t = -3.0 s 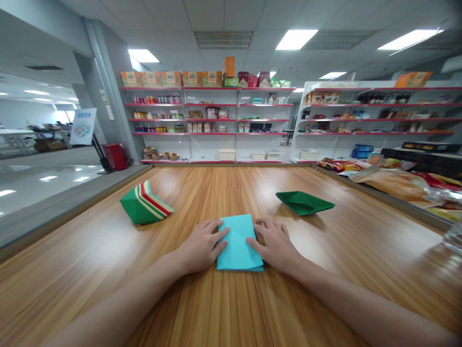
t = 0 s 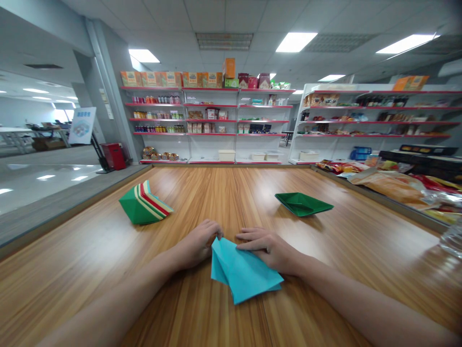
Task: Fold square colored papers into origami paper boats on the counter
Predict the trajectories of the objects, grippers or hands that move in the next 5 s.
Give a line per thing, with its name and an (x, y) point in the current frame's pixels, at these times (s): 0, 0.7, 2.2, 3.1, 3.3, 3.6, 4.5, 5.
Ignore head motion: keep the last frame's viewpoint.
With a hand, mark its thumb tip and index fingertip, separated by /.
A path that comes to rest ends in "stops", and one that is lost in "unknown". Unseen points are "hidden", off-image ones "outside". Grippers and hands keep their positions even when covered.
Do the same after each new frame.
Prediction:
light blue origami paper: (243, 270) (236, 238) (239, 243) (237, 250) (236, 251) (236, 252) (234, 276) (238, 271)
left hand: (220, 248)/(221, 242) (216, 226)/(220, 215) (229, 252)/(236, 241) (227, 261)/(235, 221) (227, 260)/(233, 237) (228, 248)/(226, 256) (226, 284)/(243, 244) (222, 297)/(242, 239)
right hand: (250, 250)/(234, 249) (257, 229)/(249, 225) (254, 236)/(240, 230) (243, 260)/(231, 235) (240, 262)/(232, 233) (240, 266)/(231, 238) (249, 304)/(224, 286) (254, 236)/(245, 225)

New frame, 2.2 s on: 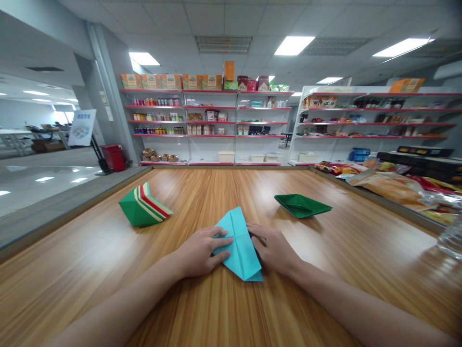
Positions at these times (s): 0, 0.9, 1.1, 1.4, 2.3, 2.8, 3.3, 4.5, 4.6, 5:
light blue origami paper: (238, 245) (236, 252) (235, 253) (235, 254) (233, 278) (237, 273) (235, 259) (233, 230) (229, 220) (238, 250)
left hand: (228, 254)/(235, 243) (226, 263)/(234, 223) (227, 262)/(232, 239) (227, 250)/(225, 258) (225, 285)/(242, 246) (221, 299)/(241, 241) (223, 277)/(232, 233) (221, 236)/(228, 236) (218, 226)/(223, 228) (225, 242)/(217, 247)
right hand: (253, 238)/(239, 232) (242, 262)/(230, 237) (239, 264)/(231, 235) (239, 268)/(231, 240) (247, 305)/(223, 287) (253, 238)/(244, 227) (254, 254)/(239, 236) (252, 240)/(243, 228) (254, 237)/(247, 229) (249, 238)/(250, 237)

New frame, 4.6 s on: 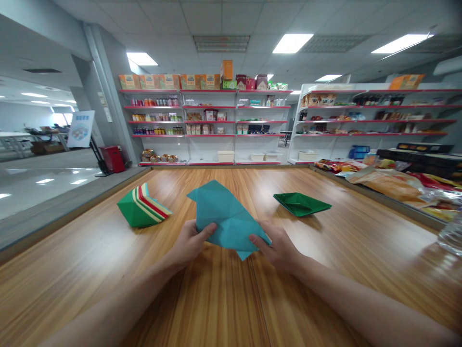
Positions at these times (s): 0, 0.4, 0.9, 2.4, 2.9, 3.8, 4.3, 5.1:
light blue origami paper: (227, 220) (237, 250) (237, 253) (225, 257) (226, 266) (235, 263) (239, 255) (238, 239)
left hand: (216, 226)/(221, 228) (223, 242)/(216, 247) (224, 246)/(235, 233) (221, 285)/(230, 230) (218, 293)/(235, 239) (231, 267)/(231, 228) (233, 257)/(245, 228) (223, 240)/(219, 241)
right hand: (252, 237)/(245, 229) (247, 237)/(248, 237) (246, 239)/(254, 247) (248, 326)/(224, 304) (247, 277)/(227, 274) (242, 255)/(230, 234) (240, 249)/(234, 223) (252, 236)/(245, 234)

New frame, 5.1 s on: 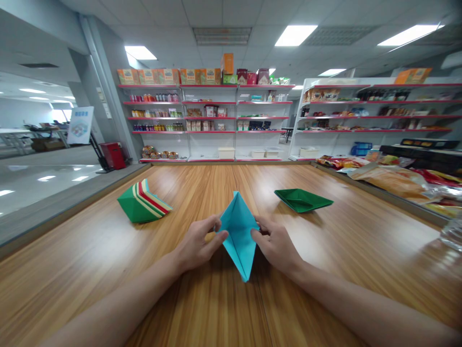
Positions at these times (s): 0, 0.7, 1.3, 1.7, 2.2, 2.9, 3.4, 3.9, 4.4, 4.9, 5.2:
light blue origami paper: (239, 234) (233, 258) (234, 263) (232, 261) (241, 239) (236, 251) (238, 261) (244, 261) (232, 254) (229, 244) (226, 244)
left hand: (224, 235)/(219, 235) (226, 235)/(226, 235) (228, 253)/(227, 245) (227, 252)/(231, 240) (230, 244)/(232, 237) (232, 240)/(235, 220) (235, 249)/(243, 227) (237, 253)/(251, 233) (220, 236)/(232, 233) (221, 239)/(233, 238) (220, 233)/(225, 225)
right hand: (254, 230)/(246, 229) (251, 249)/(232, 221) (248, 262)/(226, 252) (245, 263)/(232, 263) (249, 227)/(242, 221) (242, 239)/(240, 228) (242, 242)/(241, 243) (252, 238)/(243, 221) (245, 245)/(239, 237) (241, 258)/(235, 245) (239, 264)/(236, 264)

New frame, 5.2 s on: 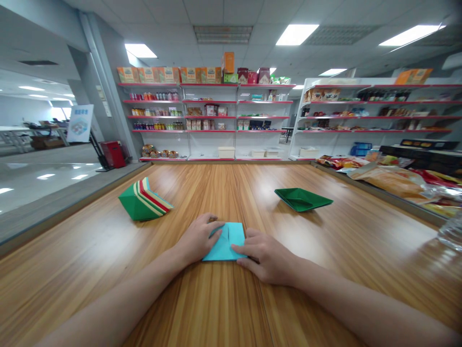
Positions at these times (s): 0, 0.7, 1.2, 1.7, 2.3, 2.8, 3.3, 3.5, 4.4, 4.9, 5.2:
light blue origami paper: (227, 242) (234, 231) (231, 231) (235, 238) (238, 246) (235, 243) (234, 247) (235, 245) (234, 245) (237, 249) (242, 235)
left hand: (221, 231)/(226, 223) (228, 245)/(234, 241) (222, 243)/(216, 207) (232, 254)/(229, 244) (232, 247)/(234, 244) (226, 234)/(223, 239) (226, 228)/(226, 219) (226, 229)/(230, 214) (223, 241)/(234, 227) (221, 245)/(237, 228) (227, 235)/(237, 219)
right hand: (240, 261)/(237, 261) (240, 257)/(237, 250) (239, 257)/(237, 250) (237, 258)/(236, 252) (240, 249)/(237, 249) (245, 235)/(247, 241) (246, 234)/(240, 223) (247, 236)/(237, 219) (241, 245)/(242, 224) (247, 232)/(246, 226) (251, 223)/(253, 208)

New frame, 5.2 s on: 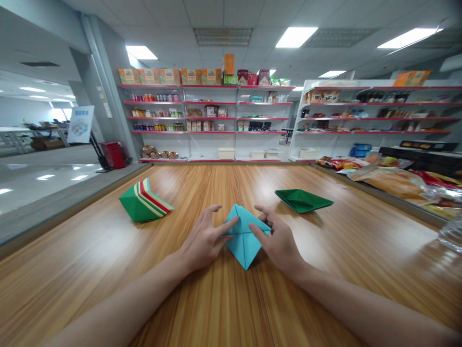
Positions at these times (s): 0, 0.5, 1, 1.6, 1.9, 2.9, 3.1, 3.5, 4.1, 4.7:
light blue origami paper: (243, 236) (241, 229) (238, 229) (231, 239) (231, 239) (243, 238) (240, 232) (238, 240) (235, 235) (242, 228)
left hand: (228, 236)/(238, 219) (229, 224)/(241, 238) (232, 226)/(235, 226) (230, 229)/(234, 225) (232, 236)/(237, 232) (241, 242)/(237, 244) (238, 235)/(229, 242) (240, 236)/(242, 234) (231, 232)/(237, 216) (239, 247)/(243, 219)
right hand: (253, 224)/(255, 209) (252, 244)/(236, 238) (238, 279)/(222, 252) (236, 291)/(226, 252) (241, 265)/(235, 255) (247, 225)/(251, 235) (247, 226)/(247, 232) (245, 232)/(245, 222) (245, 230)/(247, 246) (247, 227)/(244, 230)

